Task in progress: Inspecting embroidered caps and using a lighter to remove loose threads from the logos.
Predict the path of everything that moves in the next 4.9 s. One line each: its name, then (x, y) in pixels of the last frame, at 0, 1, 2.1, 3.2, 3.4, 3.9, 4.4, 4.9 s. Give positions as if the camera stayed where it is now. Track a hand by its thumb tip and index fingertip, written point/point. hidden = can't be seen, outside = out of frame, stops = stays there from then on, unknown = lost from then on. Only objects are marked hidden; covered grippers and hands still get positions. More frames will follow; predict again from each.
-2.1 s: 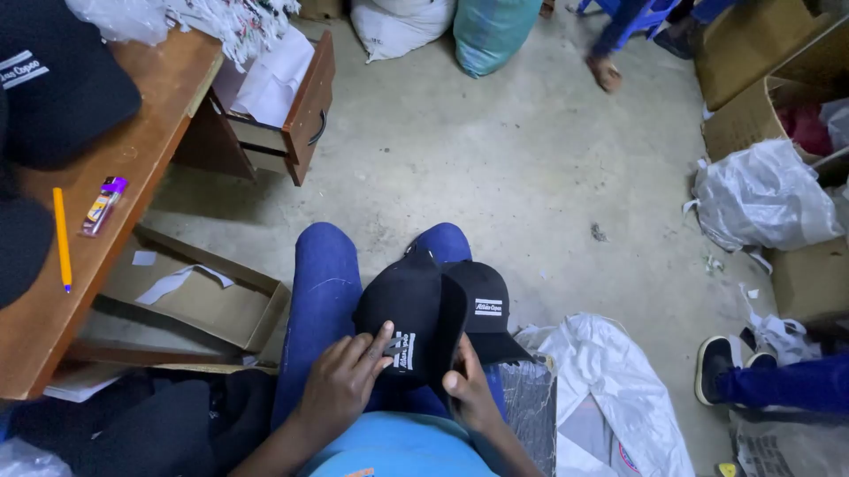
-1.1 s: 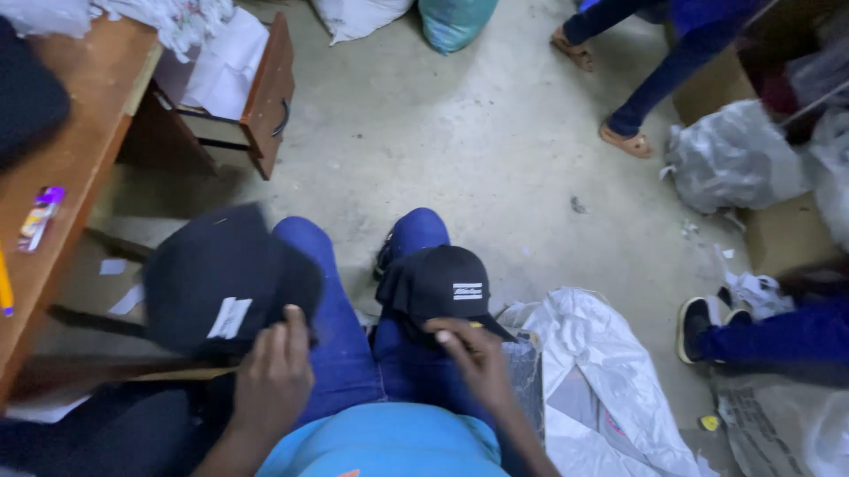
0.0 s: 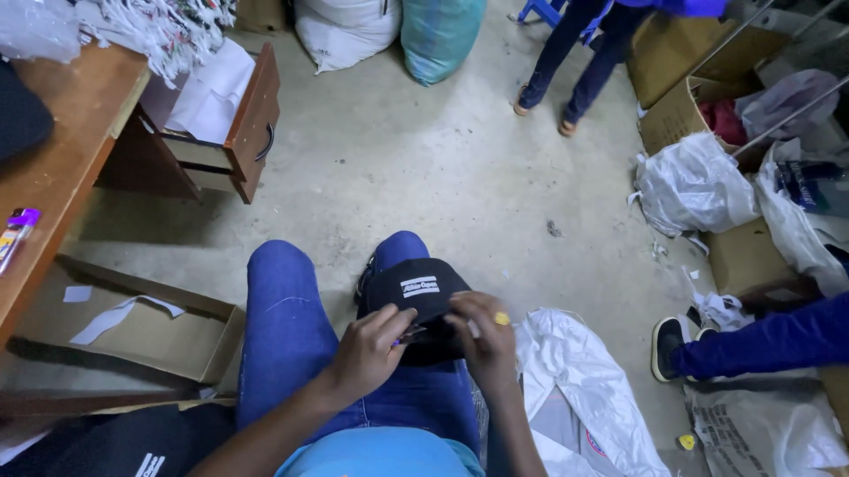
black cap with white logo: (417, 302) (420, 323) (405, 322) (401, 324) (405, 325) (404, 324) (398, 327) (396, 326)
purple thread snips: (401, 339) hidden (371, 343) (368, 348) (369, 350) (371, 350) hidden hidden
left hand: (398, 337)/(414, 310) (389, 399)/(410, 365) (376, 357)/(373, 325) (372, 353)/(370, 322) (374, 358)/(373, 328) (379, 359)/(375, 327) (366, 357)/(373, 330) (364, 353)/(365, 330)
right hand: (447, 320)/(453, 304) (405, 352)/(398, 346) (453, 388)/(426, 343) (453, 397)/(427, 346) stops

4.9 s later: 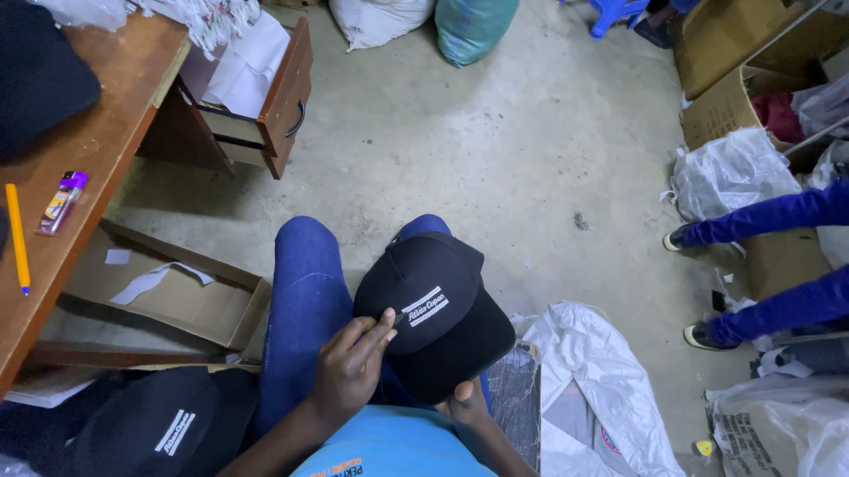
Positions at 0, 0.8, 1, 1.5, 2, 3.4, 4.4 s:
black cap with white logo: (432, 313) (432, 313) (433, 313) (431, 314) (431, 317) (413, 331) (413, 334)
left hand: (388, 335)/(390, 312) (399, 343)/(399, 312) (397, 343)/(400, 313) (396, 345)/(398, 314) (395, 345)/(399, 316) (375, 347)/(386, 330) (374, 351)/(382, 332)
right hand: (473, 385)/(447, 333) (472, 390)/(447, 326) (470, 391)/(446, 327) (467, 395)/(447, 324) (465, 400)/(450, 321) (443, 389)/(432, 332) (443, 398)/(431, 331)

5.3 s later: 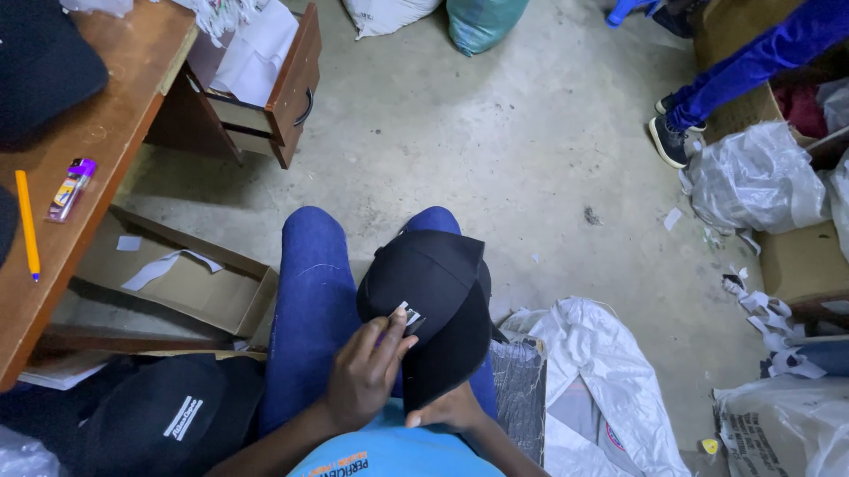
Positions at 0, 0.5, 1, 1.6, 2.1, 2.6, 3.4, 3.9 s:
black cap with white logo: (427, 307) (426, 306) (430, 304) (440, 294) (431, 294) (437, 298) (442, 300) (446, 301)
purple thread snips: (405, 327) (398, 326) (399, 323) (192, 324) outside stops
purple lighter: (72, 189) (72, 189) (72, 189) (72, 189) (83, 171) (300, 313) (363, 351) (373, 335)
left hand: (408, 342)/(402, 310) (393, 337)/(393, 308) (396, 330)/(394, 305) (38, 291)/(5, 273) (107, 210)/(66, 181) (292, 294)/(300, 295) (369, 366)/(378, 372) (357, 331)/(378, 356)
right hand: (410, 418)/(414, 341) (403, 419)/(413, 349) (402, 417)/(412, 360) (443, 379)/(450, 335) (434, 389)/(439, 343) (429, 397)/(442, 347) unknown

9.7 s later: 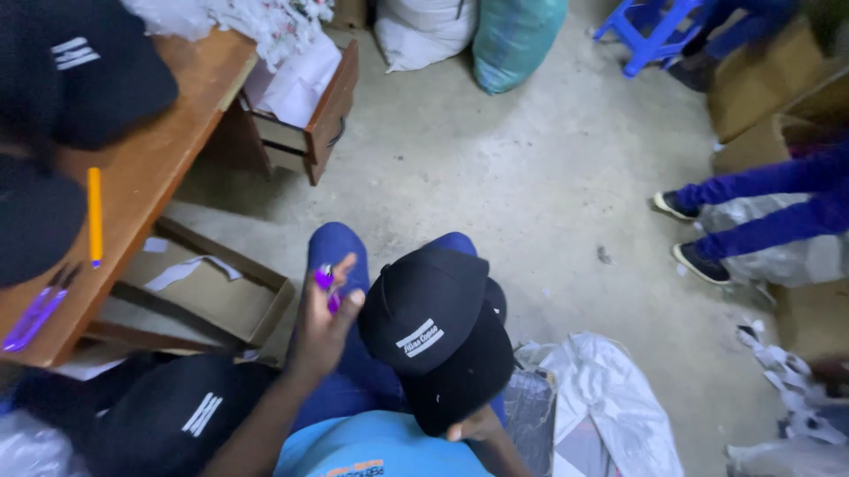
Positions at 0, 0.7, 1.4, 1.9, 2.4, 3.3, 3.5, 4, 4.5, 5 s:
black cap with white logo: (435, 334) (193, 445) (214, 404) stops
black cap with white logo: (495, 299) (495, 299) (495, 299) (495, 299) (471, 310) (460, 356) (464, 357) (457, 366) (457, 357) (451, 356)
purple thread snips: (38, 311) (38, 311) (38, 311) (38, 311) (244, 336) (433, 358) (437, 357) (424, 331) (420, 324) (424, 349)
purple lighter: (328, 288) (158, 335) (124, 242) (120, 222) stops
left hand: (360, 301)/(352, 282) (170, 357)/(166, 360) (123, 266)/(87, 229) (107, 243)/(75, 214) unknown
right hand: outside/(446, 450) (413, 390)/(395, 362) (415, 384)/(402, 361) (431, 387)/(424, 367) (504, 369)/(498, 346) (497, 361)/(491, 347) (478, 361)/(474, 340) (442, 360)/(448, 343) (446, 323)/(449, 334) (447, 320)/(451, 332)

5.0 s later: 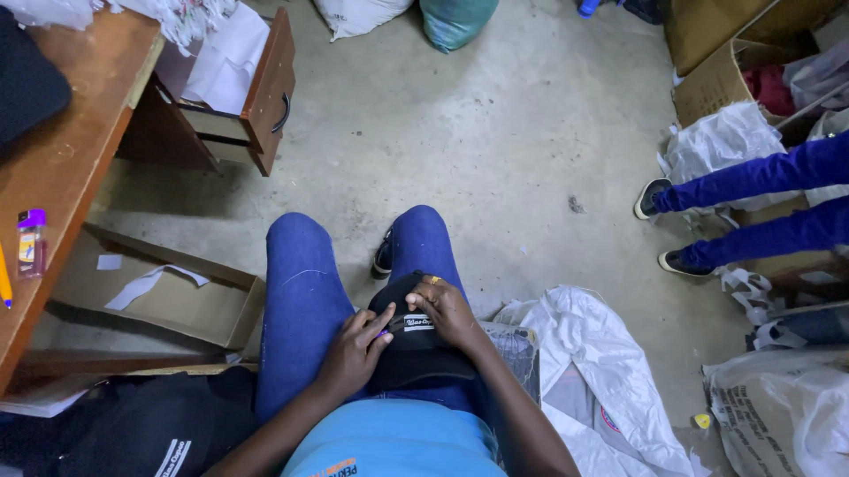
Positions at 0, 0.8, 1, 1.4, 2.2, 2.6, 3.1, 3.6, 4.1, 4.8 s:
black cap with white logo: (417, 334) (418, 333) (418, 333) (421, 329) (423, 330) (424, 329) (422, 330) (426, 342) (431, 287) (428, 315)
purple thread snips: (386, 331) (388, 330) (389, 330) (390, 329) (404, 319) (406, 324) (409, 330) (386, 332) (415, 377) (381, 331)
left hand: (388, 338)/(394, 307) (389, 329)/(398, 305) (388, 329)/(398, 308) (390, 334)/(400, 308) (410, 331)/(421, 312) (408, 327)/(422, 315) (414, 338)/(423, 309) (401, 331)/(408, 315) (421, 368)/(428, 330) (391, 330)/(391, 287)
right hand: (408, 298)/(415, 310) (414, 293)/(414, 304) (419, 288)/(419, 301) (460, 302)/(458, 299) (442, 314)/(441, 314) (441, 307)/(443, 311) (486, 289)/(491, 283) (502, 295)/(499, 285) (469, 341)/(431, 328) (488, 343)/(457, 318)

